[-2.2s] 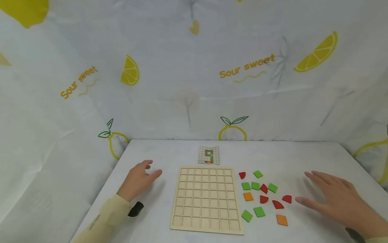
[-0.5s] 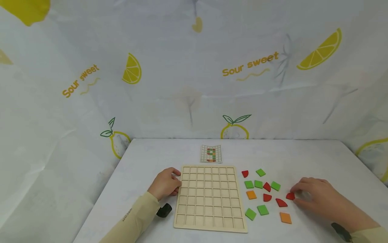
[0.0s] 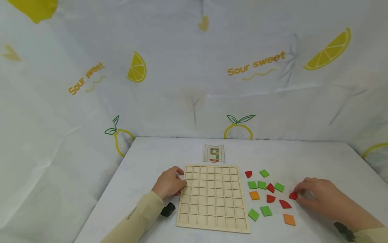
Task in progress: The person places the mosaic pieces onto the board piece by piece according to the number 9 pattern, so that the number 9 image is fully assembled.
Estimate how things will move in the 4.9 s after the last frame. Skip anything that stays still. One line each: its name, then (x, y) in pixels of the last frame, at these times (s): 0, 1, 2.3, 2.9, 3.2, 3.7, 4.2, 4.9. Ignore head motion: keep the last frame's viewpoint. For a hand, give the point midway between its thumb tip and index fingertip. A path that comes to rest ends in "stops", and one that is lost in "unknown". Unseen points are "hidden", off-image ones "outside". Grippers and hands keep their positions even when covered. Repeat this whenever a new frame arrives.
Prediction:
red quarter-circle tile: (293, 196) (241, 170) (204, 175) stops
right hand: (301, 200) (249, 174) (211, 177) (211, 178) (210, 178) (210, 178) (223, 176) (273, 177)

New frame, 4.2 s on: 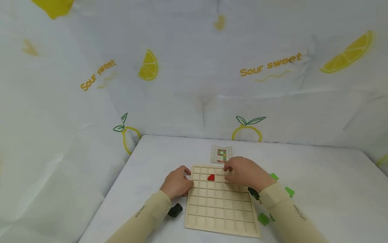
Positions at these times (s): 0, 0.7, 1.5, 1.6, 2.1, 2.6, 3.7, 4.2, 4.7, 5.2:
green square tile: (274, 177) (274, 177) (274, 176) (274, 175) (275, 176) (274, 176) (261, 171) (237, 169) (223, 174) (219, 177)
right hand: (231, 177) (281, 180) (283, 179) (283, 179) (283, 179) (283, 179) (269, 174) (244, 172) (230, 177) (228, 181)

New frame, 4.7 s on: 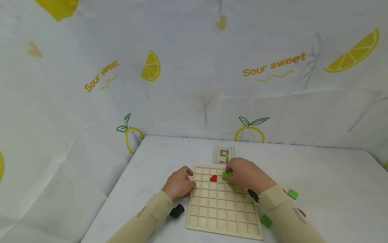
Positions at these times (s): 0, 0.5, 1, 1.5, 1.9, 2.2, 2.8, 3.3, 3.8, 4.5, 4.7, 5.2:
red quarter-circle tile: (284, 194) (284, 194) (284, 194) (284, 194) (284, 194) (284, 194) (284, 194) (284, 191) (282, 188) (276, 181) (268, 178) (248, 175)
right hand: (232, 179) (230, 182) (231, 181) (230, 182) (230, 182) (240, 178) (289, 193) (290, 196) (290, 192) (285, 186) (276, 182) (255, 179)

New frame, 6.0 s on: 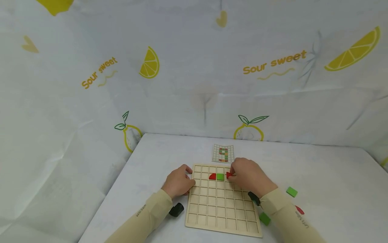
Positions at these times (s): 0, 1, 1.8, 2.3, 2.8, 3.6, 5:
green square tile: (292, 192) (292, 192) (292, 192) (292, 192) (292, 192) (292, 192) (268, 179)
right hand: (235, 180) (235, 181) (235, 182) (237, 181) (264, 183) (303, 199) (276, 184)

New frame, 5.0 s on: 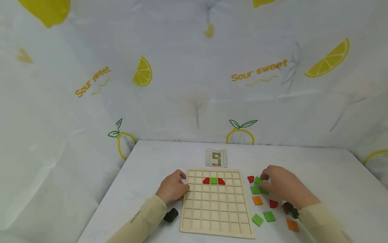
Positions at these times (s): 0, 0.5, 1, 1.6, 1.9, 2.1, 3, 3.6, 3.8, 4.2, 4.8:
green square tile: (258, 180) (231, 179) (214, 183) (207, 185) stops
right hand: (266, 185) (238, 183) (221, 188) (214, 189) (213, 190) (212, 190) (213, 189) (214, 189) (214, 189) (227, 187) (269, 190)

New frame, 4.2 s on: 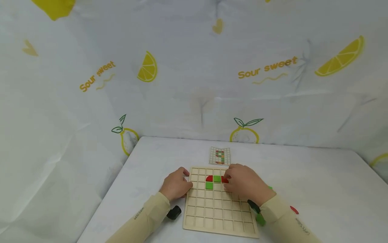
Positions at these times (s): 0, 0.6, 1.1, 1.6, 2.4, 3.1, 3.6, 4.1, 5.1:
green square tile: (270, 188) (270, 188) (269, 189) (269, 189) (269, 188) (249, 180) (233, 182) (227, 184) (226, 186)
right hand: (231, 186) (273, 190) (277, 193) (277, 193) (277, 193) (255, 186) (240, 187) (234, 189) (233, 190)

